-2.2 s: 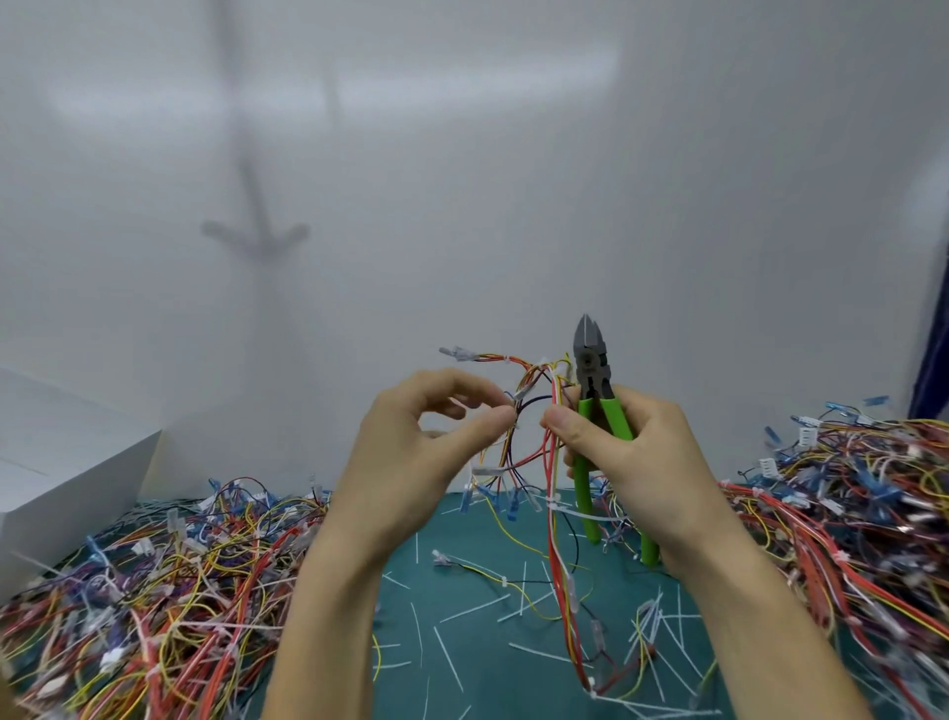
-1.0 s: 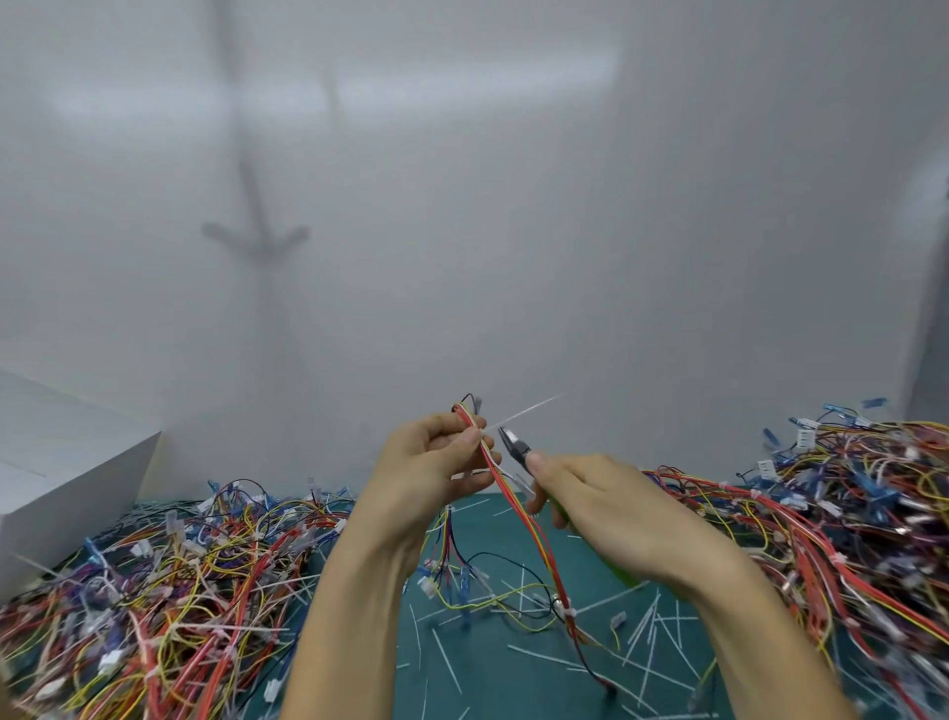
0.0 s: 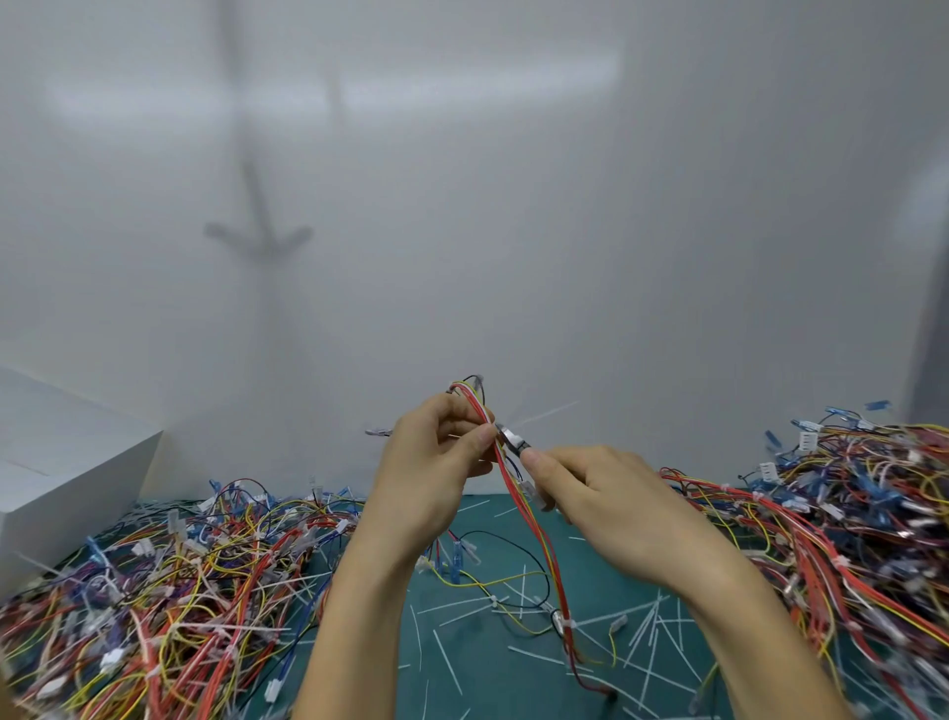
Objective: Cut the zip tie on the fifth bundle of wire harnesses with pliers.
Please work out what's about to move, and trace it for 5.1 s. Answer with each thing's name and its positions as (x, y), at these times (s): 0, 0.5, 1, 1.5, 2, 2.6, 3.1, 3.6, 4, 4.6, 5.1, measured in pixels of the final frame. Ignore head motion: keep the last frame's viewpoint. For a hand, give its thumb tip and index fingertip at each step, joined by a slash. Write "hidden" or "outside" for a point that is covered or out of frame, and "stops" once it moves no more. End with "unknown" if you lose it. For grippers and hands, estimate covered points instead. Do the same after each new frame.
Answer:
green-handled cutting pliers: (560, 490) (562, 491) (562, 492) (561, 491) (557, 499) (566, 461) (601, 435) (611, 437) (613, 434) (555, 495) (554, 489)
multicolored wire harness: (501, 460) (503, 461) (503, 454) (503, 456) (502, 456) (509, 461) (562, 465) (536, 479) (507, 483) stops
left hand: (489, 430)/(489, 430) (491, 430)/(488, 430) (491, 428)/(491, 419) (492, 426)/(492, 417) (491, 427)/(493, 418) (486, 405)/(497, 394) (557, 556)/(559, 518) (532, 501)/(541, 494) (470, 441)/(483, 434) (484, 431)/(492, 422) (488, 429)/(494, 420)
right hand: (523, 442)/(553, 504) (526, 441)/(555, 504) (529, 437)/(553, 513) (530, 435)/(551, 514) (531, 434)/(539, 521) (508, 468)/(521, 483) (549, 422)/(557, 444) (568, 409)/(568, 448) (583, 391)/(565, 438) (518, 447)/(563, 512) (519, 439)/(553, 499)

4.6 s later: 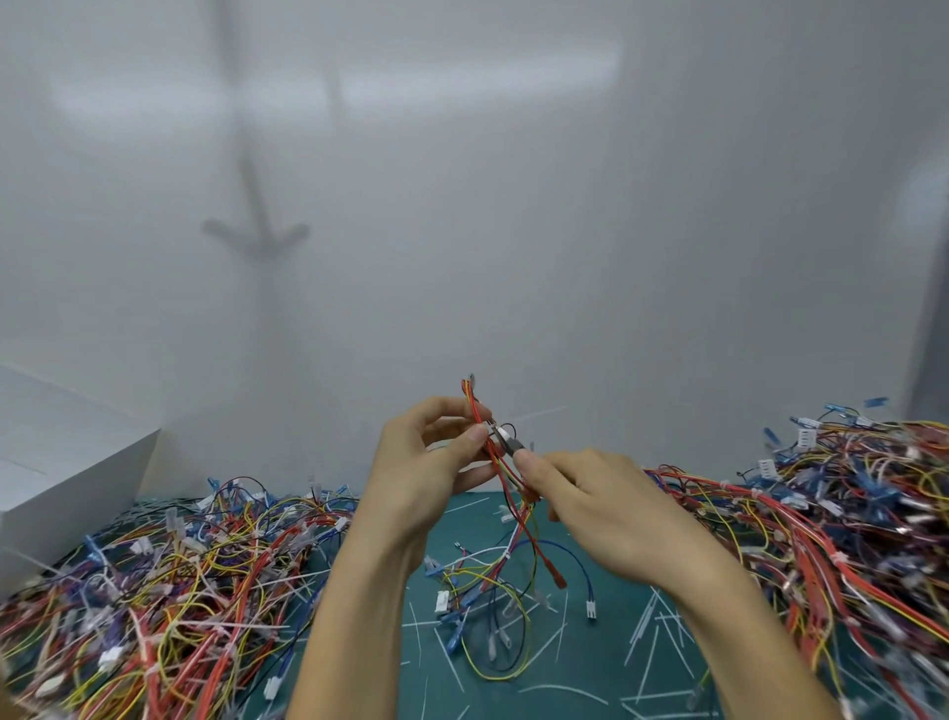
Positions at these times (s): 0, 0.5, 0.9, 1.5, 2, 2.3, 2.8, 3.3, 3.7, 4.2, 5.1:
green-handled cutting pliers: (555, 491) (553, 486) (553, 488) (554, 495) (552, 498) (572, 454) (595, 435) (606, 430) (591, 459) (584, 488) (539, 465)
multicolored wire harness: (504, 478) (506, 474) (505, 475) (503, 476) (503, 476) (497, 476) (554, 493) (582, 513) (576, 545) (522, 525) (493, 548)
left hand: (483, 428)/(491, 419) (487, 426)/(493, 417) (486, 428)/(493, 419) (489, 430)/(499, 420) (489, 426)/(497, 415) (474, 414)/(478, 403) (545, 463)/(568, 413) (497, 562)/(448, 620) (453, 473)/(462, 478) (417, 396)/(457, 441) (412, 377)/(470, 425)
right hand: (517, 444)/(562, 509) (518, 436)/(552, 496) (518, 434)/(551, 501) (519, 438)/(547, 519) (521, 434)/(543, 521) (551, 395)/(543, 477) (541, 419)/(546, 442) (567, 401)/(567, 448) (556, 457)/(589, 486) (533, 480)/(585, 519) (481, 467)/(499, 491)

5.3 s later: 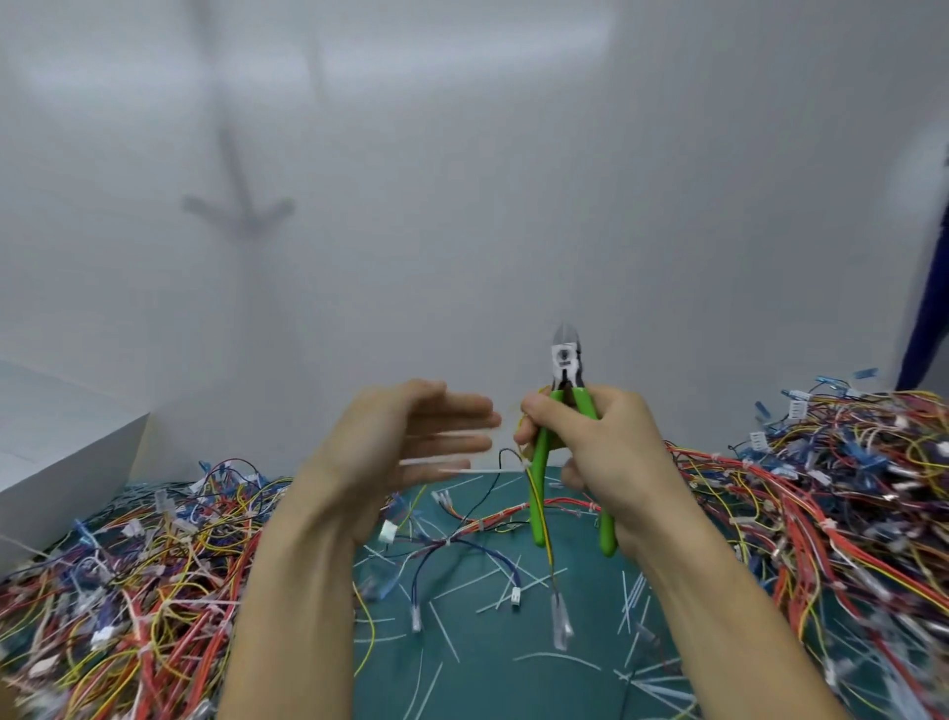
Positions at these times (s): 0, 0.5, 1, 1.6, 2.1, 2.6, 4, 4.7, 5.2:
green-handled cutting pliers: (571, 414) (590, 411) (560, 447) (556, 442) (558, 445) (562, 443) (599, 424) (581, 414) (567, 412)
multicolored wire harness: (497, 515) (493, 517) (489, 519) (486, 519) (485, 519) (487, 517) (526, 502) (515, 418) (504, 423)
left hand: (443, 385)/(487, 416) (533, 424)/(515, 425) (477, 400)/(468, 391) (487, 401)/(457, 385) (484, 407)/(454, 394) (485, 406)/(457, 391) (464, 498)/(456, 494) (435, 296)/(503, 354) (526, 402)/(526, 391)
right hand: (528, 401)/(527, 427) (563, 383)/(551, 398) (510, 413)/(553, 461) (504, 409)/(556, 456) (505, 413)/(556, 461) (506, 411)/(554, 462) (558, 384)/(569, 443) (516, 403)/(536, 422) (504, 406)/(504, 415)

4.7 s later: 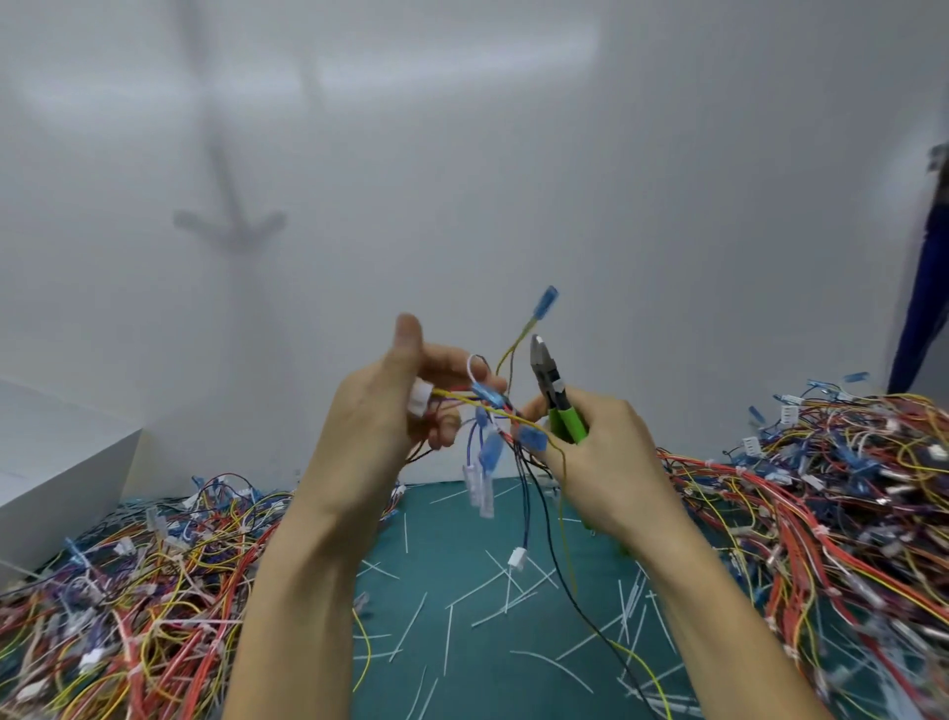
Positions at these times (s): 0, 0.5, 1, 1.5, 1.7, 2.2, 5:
green-handled cutting pliers: (569, 426) (555, 424) (549, 467) (592, 577) (588, 582) (586, 595) (586, 595)
multicolored wire harness: (504, 430) (494, 435) (395, 446) (327, 466) (349, 461) (422, 448) hidden
left hand: (421, 312)/(491, 368) (515, 415)/(515, 403) (398, 365)/(403, 370) (329, 347)/(345, 368) (351, 359)/(366, 369) (433, 365)/(427, 362) unknown
right hand: (507, 414)/(527, 433) (494, 418)/(494, 427) (513, 458)/(506, 472) (557, 570)/(579, 538) (548, 569)/(573, 543) (525, 511)/(564, 492) (514, 534)/(509, 503)

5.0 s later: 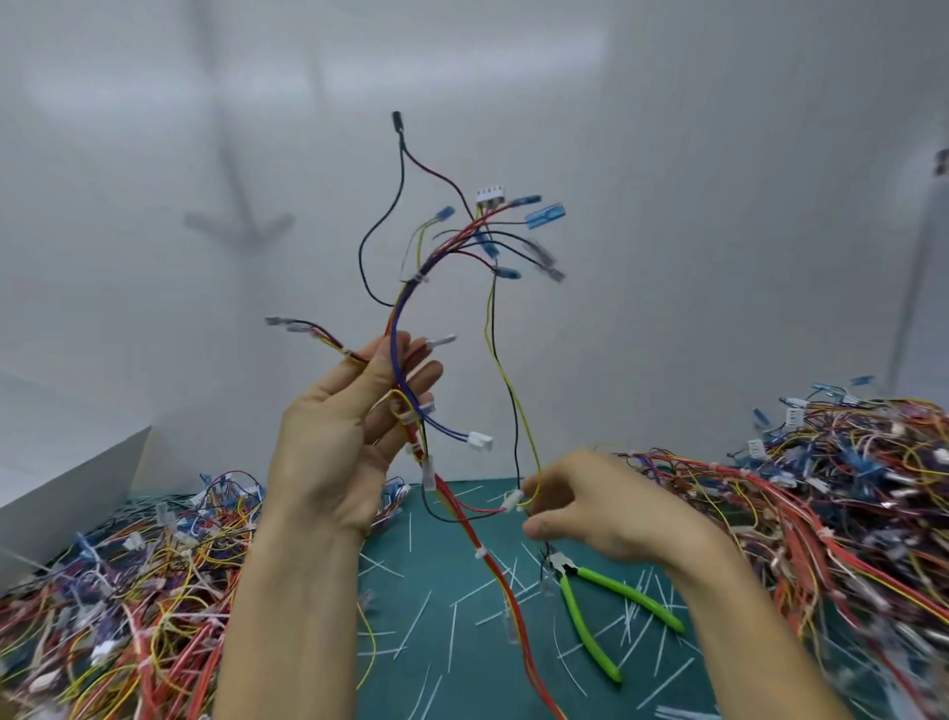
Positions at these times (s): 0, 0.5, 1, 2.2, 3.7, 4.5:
multicolored wire harness: hidden (351, 406) (378, 401) (574, 389) (618, 357) (607, 373)
right hand: (519, 532)/(513, 502) (554, 441)/(542, 442) (547, 459)/(539, 436) (568, 371)/(575, 358) (643, 327)/(640, 314) (625, 342)/(618, 326)

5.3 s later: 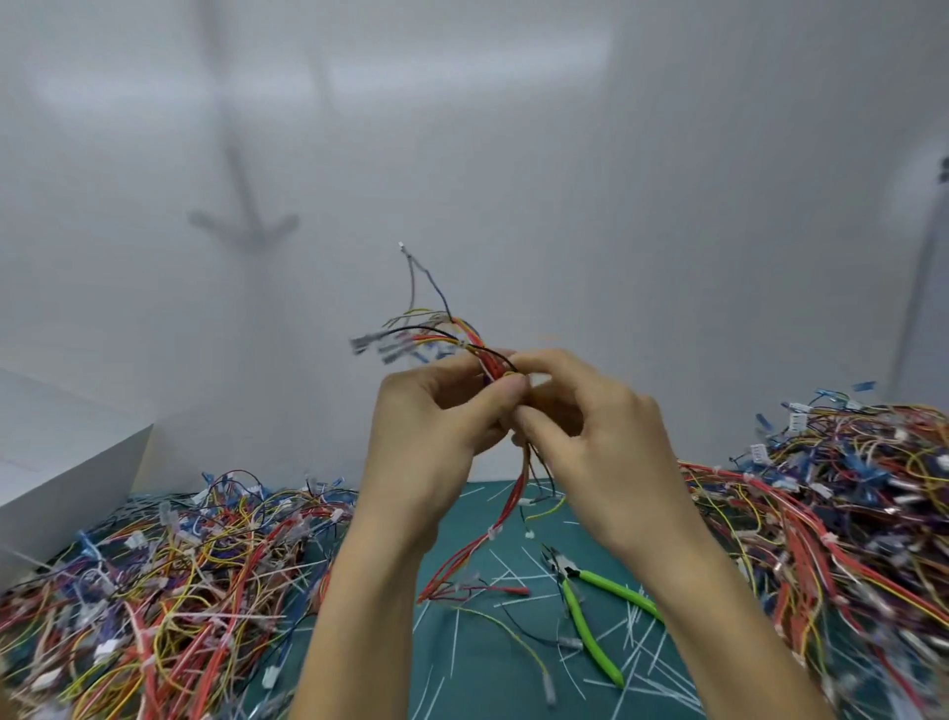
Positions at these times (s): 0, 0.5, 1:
multicolored wire harness: (512, 401) (405, 331) (507, 306)
left hand: (519, 383)/(532, 374) (377, 316)/(383, 313) (470, 314)/(488, 298)
right hand: (508, 402)/(497, 363) (469, 494)/(477, 507) (661, 308)/(651, 329)

